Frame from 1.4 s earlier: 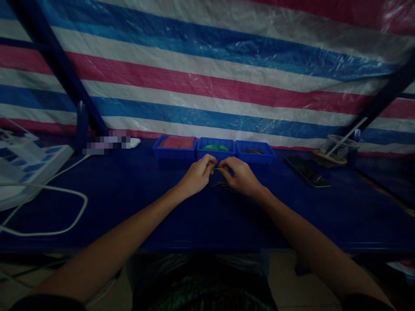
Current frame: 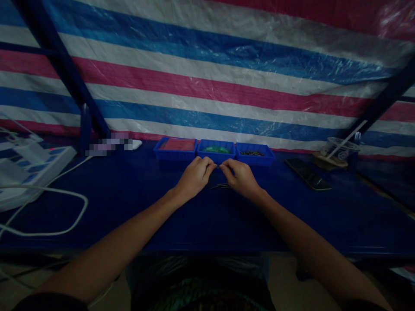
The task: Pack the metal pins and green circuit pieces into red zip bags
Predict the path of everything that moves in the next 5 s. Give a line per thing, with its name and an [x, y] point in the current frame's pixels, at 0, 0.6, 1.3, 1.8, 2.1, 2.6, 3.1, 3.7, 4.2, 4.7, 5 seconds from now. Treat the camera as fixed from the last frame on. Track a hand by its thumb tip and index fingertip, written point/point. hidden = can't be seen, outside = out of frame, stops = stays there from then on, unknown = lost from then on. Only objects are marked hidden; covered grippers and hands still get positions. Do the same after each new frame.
thin metal pin: hidden hidden [217, 169] [226, 161] hidden hidden hidden hidden hidden hidden hidden
left hand: [213, 165]/[213, 170] [218, 188]/[215, 187] [214, 168]/[216, 170] [218, 170]/[217, 174] [226, 189]/[231, 185] [219, 178]/[219, 179] [216, 170]/[216, 170] [206, 185]/[208, 182] [210, 172]/[210, 175] [215, 172]/[215, 175] [222, 187]/[223, 188]
right hand: [221, 167]/[221, 170] [252, 148]/[256, 143] [220, 172]/[219, 172] [232, 161]/[230, 164] [264, 145]/[265, 146] [226, 176]/[225, 176] [222, 171]/[221, 174] [255, 149]/[258, 147] [216, 176]/[216, 175] [222, 169]/[221, 169] [252, 150]/[254, 147]

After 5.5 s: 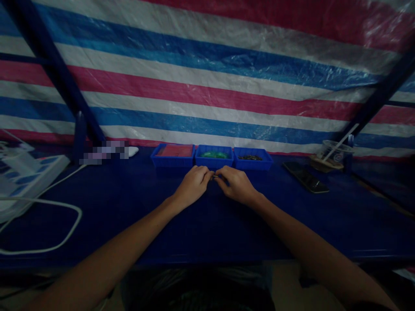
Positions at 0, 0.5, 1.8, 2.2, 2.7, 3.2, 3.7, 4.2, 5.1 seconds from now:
blue plastic bin: [214, 156] [214, 156] [218, 158] [220, 157] [222, 157] [219, 157] [213, 156] [213, 154] [219, 146]
pile of green circuit pieces: [214, 155] [214, 155] [217, 157] [221, 156] [226, 161] [221, 165] [222, 174] [224, 181] [224, 181]
pile of metal pins: [250, 158] [250, 158] [251, 160] [246, 161] [245, 166] [243, 166] [246, 168] [248, 181] [248, 181]
left hand: [212, 172]/[209, 182] [218, 183]/[217, 187] [209, 168]/[212, 162] [214, 170]/[221, 163] [224, 171]/[224, 153] [216, 169]/[214, 153] [213, 163]/[207, 142] [213, 165]/[211, 146] [212, 135]/[205, 131]
right hand: [215, 180]/[214, 179] [254, 151]/[260, 146] [264, 156]/[262, 151] [254, 156]/[254, 150] [260, 161]/[258, 152] [258, 162]/[253, 152] [263, 164]/[254, 152] [262, 167]/[251, 152] [264, 153]/[269, 152]

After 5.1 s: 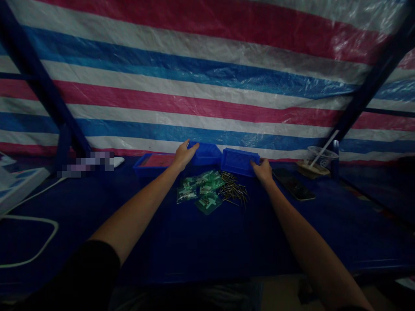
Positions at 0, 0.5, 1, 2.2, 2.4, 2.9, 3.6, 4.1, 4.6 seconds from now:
blue plastic bin: [204, 155] [205, 159] [207, 159] [198, 164] stops
left hand: [197, 145]/[192, 140] [204, 155]/[198, 146] [210, 164]/[215, 162] [208, 164]/[213, 162] [207, 168]/[211, 166] [205, 167]/[209, 164] [207, 170]/[212, 168] stops

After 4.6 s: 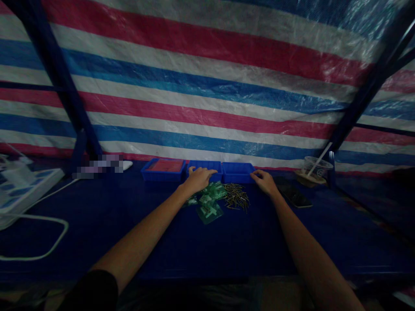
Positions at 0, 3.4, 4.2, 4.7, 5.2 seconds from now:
stack of red zip bags: [166, 165] [191, 185] [192, 194] [192, 194] [203, 200]
left hand: [209, 175]/[217, 172] [190, 176]/[194, 176] unknown
right hand: [251, 174]/[251, 176] [252, 172]/[252, 171] [251, 170]/[253, 168] [235, 171]/[234, 168] [208, 194]/[206, 189]

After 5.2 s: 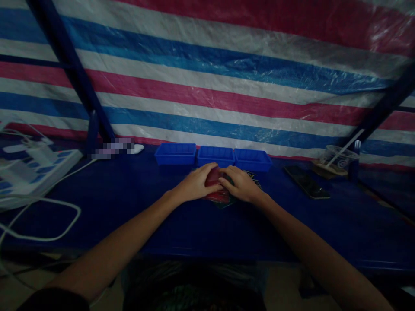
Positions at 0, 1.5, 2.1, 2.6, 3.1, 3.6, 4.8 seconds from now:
stack of red zip bags: [217, 185] [205, 196] stops
red zip bag: hidden [198, 158] [200, 159] [187, 157] hidden hidden hidden
red zip bag: hidden [185, 190] [185, 190] [185, 190] [185, 190] [182, 190] [201, 164]
left hand: [222, 187]/[219, 166] [191, 147]/[193, 161] [195, 151]/[198, 153] [188, 162]/[184, 154] unknown
right hand: [220, 180]/[217, 174] [206, 163]/[210, 161] [217, 167]/[208, 161] [212, 165]/[209, 163] [206, 175]/[205, 173] [184, 205]/[183, 190] [217, 168]/[214, 166]

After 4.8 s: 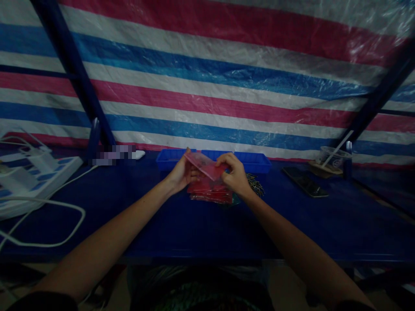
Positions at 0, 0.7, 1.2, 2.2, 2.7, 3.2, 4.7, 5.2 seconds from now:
red zip bag: [204, 166] [214, 157] [203, 157] [184, 157] [186, 156] [175, 156] stops
red zip bag: hidden hidden hidden [201, 182] [201, 182] [201, 180] [216, 158] [219, 156]
left hand: [190, 148]/[205, 164] [214, 179]/[220, 169] [195, 158]/[199, 156] [180, 157]/[178, 157] [180, 157]/[178, 150] [186, 154]/[177, 159] [204, 161]/[210, 164] [207, 166]/[211, 159]
right hand: [220, 169]/[217, 167] [219, 159]/[217, 157] [215, 164]/[214, 159] [208, 176]/[208, 176] [208, 176]/[208, 176] [205, 188]/[207, 181] [223, 160]/[222, 157] [219, 161]/[213, 160]

